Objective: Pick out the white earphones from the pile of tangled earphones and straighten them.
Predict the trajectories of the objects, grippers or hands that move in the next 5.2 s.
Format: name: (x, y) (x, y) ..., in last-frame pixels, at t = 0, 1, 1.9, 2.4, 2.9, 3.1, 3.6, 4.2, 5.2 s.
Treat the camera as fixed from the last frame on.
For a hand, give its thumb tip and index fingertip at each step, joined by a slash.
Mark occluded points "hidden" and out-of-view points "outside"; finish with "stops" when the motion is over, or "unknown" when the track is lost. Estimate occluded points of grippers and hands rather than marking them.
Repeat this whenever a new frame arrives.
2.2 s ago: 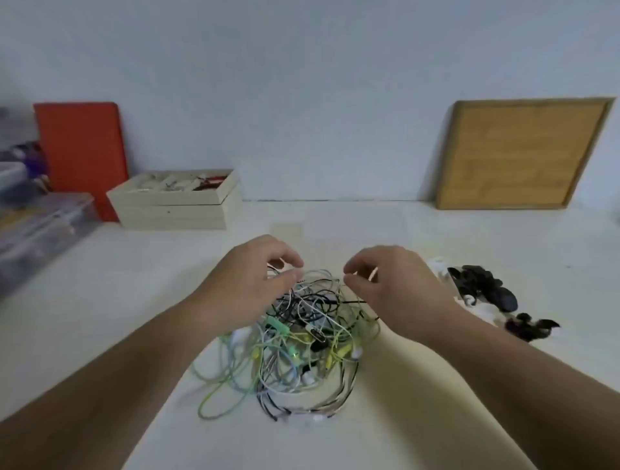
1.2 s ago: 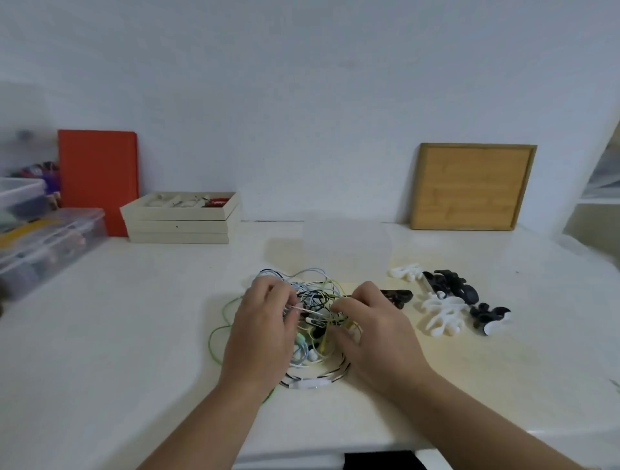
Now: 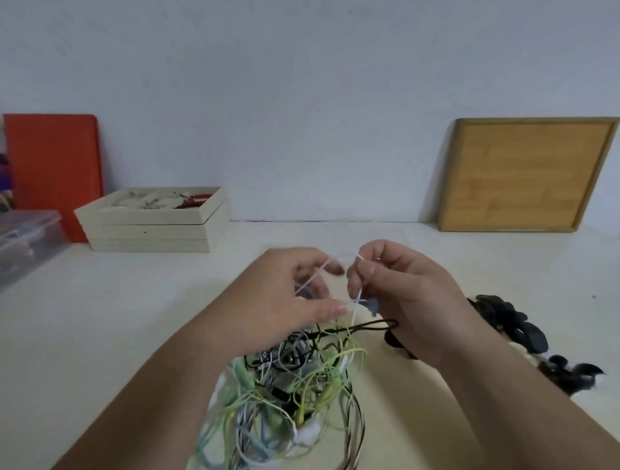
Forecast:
tangled pile of colored earphones: (286, 388) (299, 373) (293, 342) (295, 322) (300, 347) (311, 361) (234, 323) (248, 346) (280, 377)
white earphones: (354, 266) (338, 287) (438, 207) (454, 191) (396, 224) (432, 226) (360, 276) (456, 227) (385, 278)
left hand: (349, 310)/(348, 280) (333, 283)/(330, 295) (293, 330)/(288, 305) (181, 238)/(188, 217) (334, 288)/(333, 269) (335, 313)/(335, 316) (120, 195)/(168, 216) (157, 192)/(173, 248) (340, 302)/(319, 285)
right hand: (357, 270)/(359, 271) (319, 304)/(323, 220) (475, 202)/(468, 229) (511, 219)/(501, 231) (433, 198)/(402, 226) (451, 233)/(451, 243) (421, 298)/(420, 297) (618, 276)/(613, 279) (345, 272)/(357, 300)

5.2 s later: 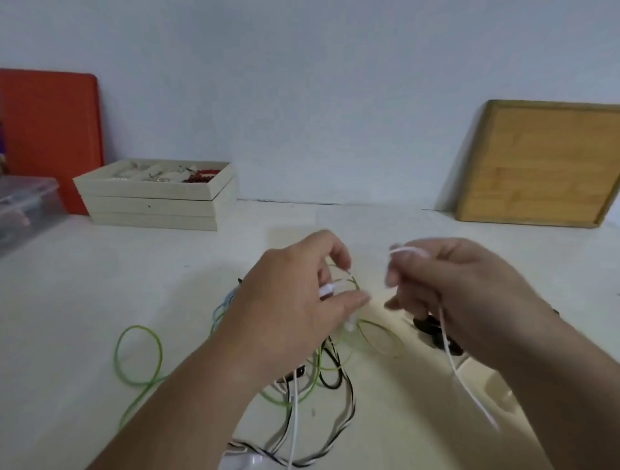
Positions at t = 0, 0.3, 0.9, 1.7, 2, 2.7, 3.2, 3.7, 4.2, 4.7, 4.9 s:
tangled pile of colored earphones: (305, 368) (303, 338) (312, 327) (270, 294) (281, 315) (296, 293) (262, 288) (277, 318) (302, 319) (300, 327) (295, 326)
white earphones: (426, 266) (568, 226) (465, 299) (453, 223) (470, 248) (528, 202) (461, 269) (436, 302) (357, 295) (363, 270) (390, 251)
left hand: (373, 290)/(349, 270) (319, 300)/(311, 302) (335, 276)/(328, 282) (233, 199)/(234, 229) (252, 233)/(240, 232) (321, 236)/(285, 251) (256, 203)/(245, 233) (300, 287)/(291, 291) (332, 281)/(311, 288) (337, 300)/(283, 290) (330, 278)/(298, 283)
right hand: (379, 257)/(394, 289) (547, 184)/(561, 201) (476, 268)/(461, 212) (465, 214)/(460, 260) (473, 225)/(484, 245) (548, 180)/(571, 219) (445, 232)/(442, 252) (443, 298)/(439, 308) (346, 296)/(353, 313) (354, 269)/(370, 284) (379, 258)/(393, 270)

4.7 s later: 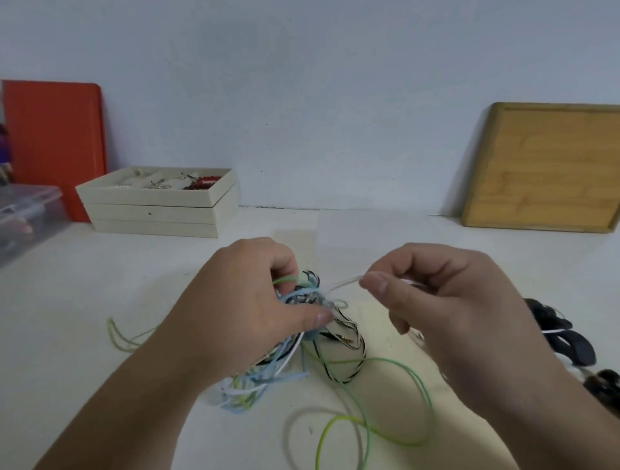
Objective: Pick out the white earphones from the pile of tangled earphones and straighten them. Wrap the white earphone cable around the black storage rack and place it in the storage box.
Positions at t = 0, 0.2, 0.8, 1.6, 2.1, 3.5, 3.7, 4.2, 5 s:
tangled pile of colored earphones: (295, 339) (291, 338) (292, 332) (327, 351) (337, 355) (276, 329) (277, 328) (271, 313) (271, 313)
white earphones: (360, 280) (389, 260) (441, 273) (437, 260) (446, 270) (459, 236) (526, 213) (530, 275) (501, 250)
black clip-shaped cable rack: (458, 346) (458, 346) (458, 346) (458, 346) (458, 346) (458, 346) (458, 346) (458, 346) (487, 346)
left hand: (335, 311)/(278, 300) (327, 288)/(295, 293) (273, 259)/(262, 251) (355, 311)/(345, 286) (368, 294)/(351, 313) (231, 245)/(254, 232) (224, 256)/(253, 220) (473, 391)/(461, 365) (477, 338)/(488, 319)
right hand: (350, 280)/(368, 296) (378, 267)/(393, 280) (415, 255)/(418, 264) (442, 262)/(443, 273) (460, 254)/(469, 270) (499, 218)/(489, 233) (562, 193)/(542, 203) (551, 235)/(541, 251) (524, 220)/(520, 237)

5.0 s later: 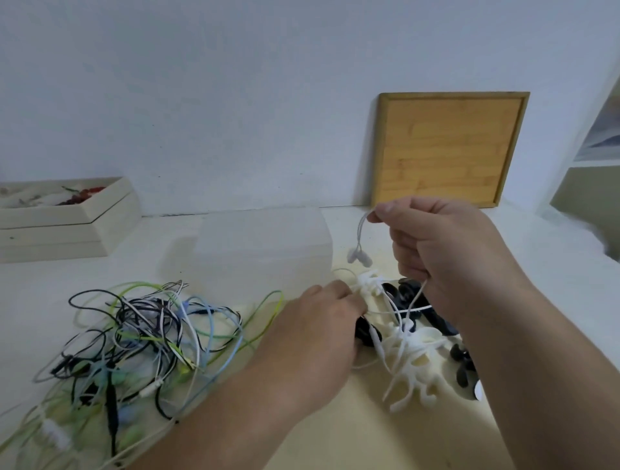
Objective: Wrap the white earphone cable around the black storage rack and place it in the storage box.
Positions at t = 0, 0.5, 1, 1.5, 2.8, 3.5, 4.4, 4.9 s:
white earphones: (362, 237) (385, 220) (346, 242) (297, 285) (302, 279) (301, 280) (258, 301) (249, 308)
black clip-shaped cable rack: (366, 331) (291, 317) (253, 261) (282, 261) (296, 288) (300, 295) (261, 257) (257, 263)
left hand: (358, 325)/(370, 304) (323, 348)/(310, 280) (274, 286)/(262, 260) (257, 273)/(260, 242) (287, 314)/(290, 266) (281, 310)/(293, 272) (249, 258)/(244, 241) (238, 254)/(245, 235)
right hand: (379, 206)/(375, 224) (406, 179)/(397, 190) (375, 201)/(368, 220) (299, 272)/(306, 280) (337, 222)/(334, 246) (344, 226)/(341, 251) (265, 325)/(273, 362) (256, 340)/(266, 371)

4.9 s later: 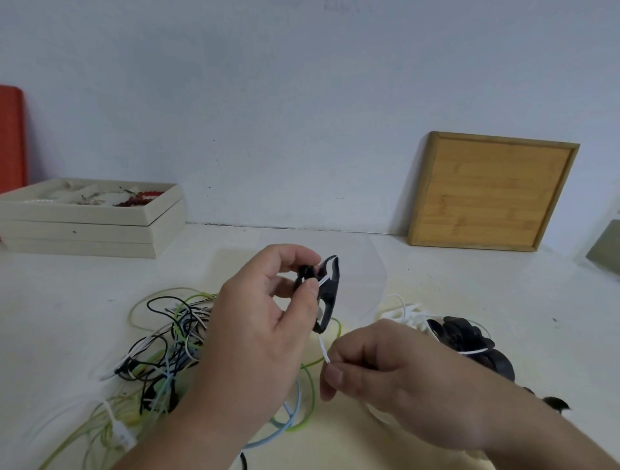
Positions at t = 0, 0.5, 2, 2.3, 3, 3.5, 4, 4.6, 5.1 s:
white earphones: (322, 334) (337, 285) (335, 303) (337, 302) (344, 317) (328, 317) (355, 306) (383, 315) (390, 315)
black clip-shaped cable rack: (325, 289) (339, 288) (341, 288) (341, 290) (341, 292) (319, 283) (337, 296) (368, 322) (377, 325)
left hand: (318, 280)/(325, 263) (334, 291)/(343, 266) (344, 309)/(350, 266) (347, 314)/(346, 263) (351, 305)/(342, 272) (309, 284)/(315, 261) (324, 300)/(350, 282) (354, 328)/(375, 314) (371, 333)/(387, 307)
right hand: (324, 368)/(330, 400) (336, 315)/(345, 365) (350, 303)/(392, 341) (352, 307)/(395, 342) (350, 309)/(394, 343) (331, 332)/(346, 362) (366, 317)/(373, 334) (406, 254)/(406, 274) (406, 256)/(403, 280)

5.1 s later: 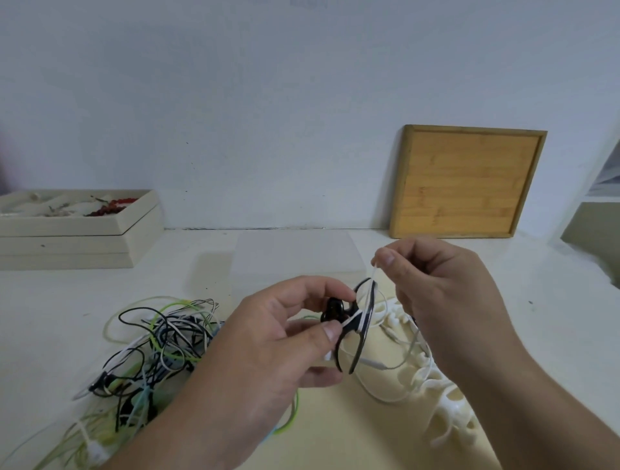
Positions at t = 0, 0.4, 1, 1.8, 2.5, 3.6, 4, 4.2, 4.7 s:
white earphones: (366, 310) (331, 296) (349, 301) (365, 339) (294, 295) (333, 311) (355, 319) (356, 321) (370, 336)
black clip-shaped cable rack: (353, 322) (322, 281) (328, 312) (355, 334) (273, 262) (323, 307) (344, 319) (346, 321) (359, 331)
left hand: (347, 330)/(362, 303) (337, 308)/(323, 265) (317, 317)/(339, 291) (344, 336)/(367, 317) (266, 274)/(267, 248) (307, 313)/(331, 289) (330, 330)/(354, 299) (335, 336)/(357, 304) (347, 340)/(370, 313)
right hand: (381, 251)/(378, 274) (325, 315)/(329, 352) (355, 276)/(364, 299) (363, 273)/(363, 296) (315, 366)/(319, 390) (387, 253)/(383, 268) (375, 254)/(371, 278) (383, 247)/(377, 279) (352, 273)/(379, 317)

